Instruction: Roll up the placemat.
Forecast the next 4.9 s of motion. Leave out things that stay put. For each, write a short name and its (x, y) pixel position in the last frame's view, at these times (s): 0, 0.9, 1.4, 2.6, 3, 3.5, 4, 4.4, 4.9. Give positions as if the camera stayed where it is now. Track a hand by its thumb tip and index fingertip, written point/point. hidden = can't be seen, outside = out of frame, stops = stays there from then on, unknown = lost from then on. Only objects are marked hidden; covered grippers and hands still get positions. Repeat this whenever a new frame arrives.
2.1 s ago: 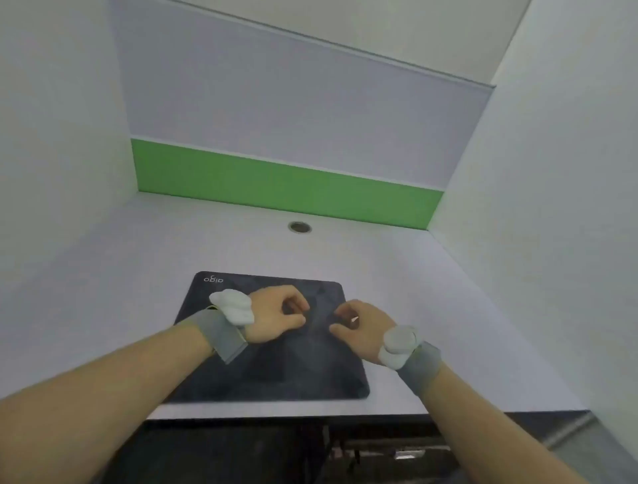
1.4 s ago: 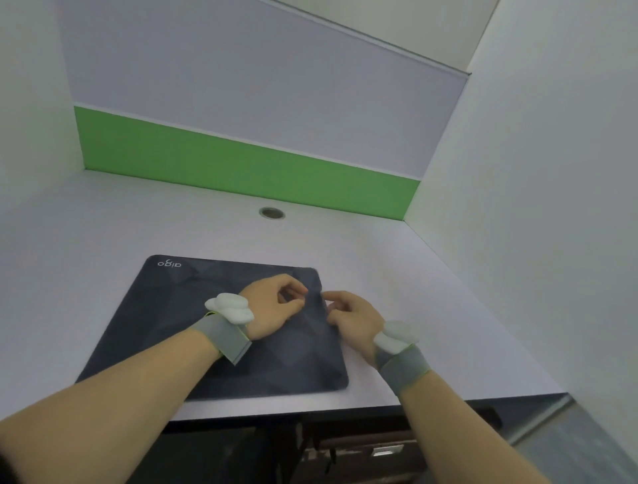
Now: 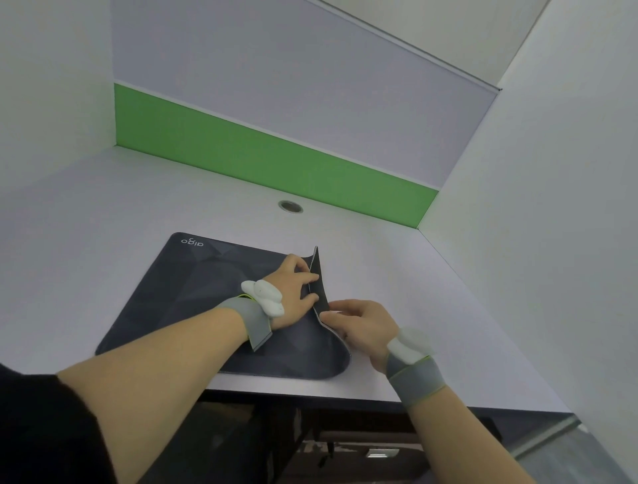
dark grey placemat: (237, 304) (231, 303) (231, 304) (212, 306) (202, 303) (176, 297) (168, 288) (156, 289) (264, 303)
left hand: (316, 291)/(315, 272) (303, 281)/(299, 262) (289, 282)/(284, 267) (244, 287)/(246, 258) (207, 274)/(217, 261) (200, 264)/(197, 245) (183, 265)/(182, 243) (155, 270)/(160, 256) (270, 288)/(272, 299)
right hand: (320, 314)/(326, 306) (293, 320)/(293, 301) (295, 297)/(300, 285) (261, 282)/(272, 264) (214, 277)/(231, 261) (179, 252)/(186, 231) (188, 267)/(193, 286) (143, 275)/(164, 296) (271, 308)/(273, 288)

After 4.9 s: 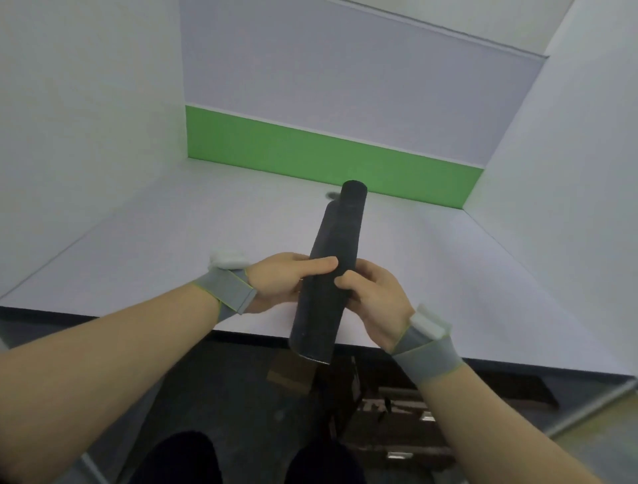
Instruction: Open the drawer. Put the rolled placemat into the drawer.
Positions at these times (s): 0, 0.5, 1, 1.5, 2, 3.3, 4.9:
dark grey placemat: (331, 272) (466, 393) (461, 481) (446, 461) (430, 452) (438, 475) outside
dark brown wooden drawer: (419, 415) (419, 415) (419, 415) (433, 415) (431, 413) outside outside
left hand: (335, 259)/(335, 271) (458, 383)/(452, 371) (449, 463)/(452, 448) (429, 438)/(438, 430) (414, 426)/(422, 419) (426, 436)/(431, 444) outside/(393, 462)
right hand: (337, 277)/(335, 262) (462, 407)/(459, 375) (470, 454)/(452, 444) (465, 418)/(448, 419) (466, 412)/(441, 412) (460, 470)/outside (413, 473)/(409, 474)

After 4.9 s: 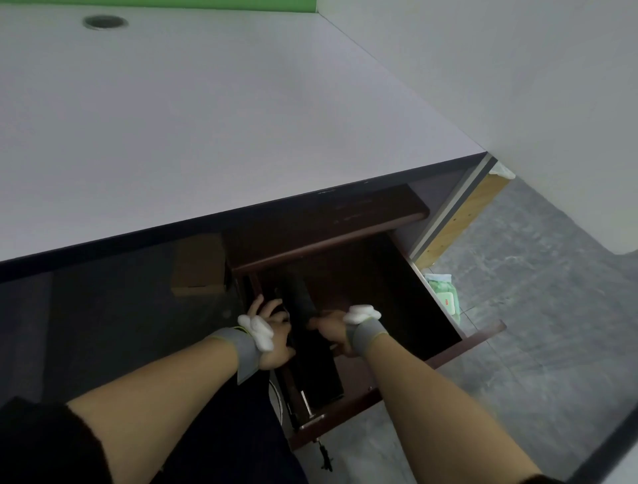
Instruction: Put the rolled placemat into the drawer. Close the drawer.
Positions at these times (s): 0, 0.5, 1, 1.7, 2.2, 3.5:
dark grey placemat: (310, 339) (302, 354) (305, 356) (337, 338) (337, 338) hidden
dark brown wooden drawer: (399, 385) (399, 385) (399, 385) (399, 385) (392, 388) (339, 287)
left hand: (290, 344)/(287, 323) (293, 357)/(288, 322) (310, 343)/(292, 307) (297, 345)/(293, 315) (274, 284)/(277, 243) (259, 293)/(270, 245)

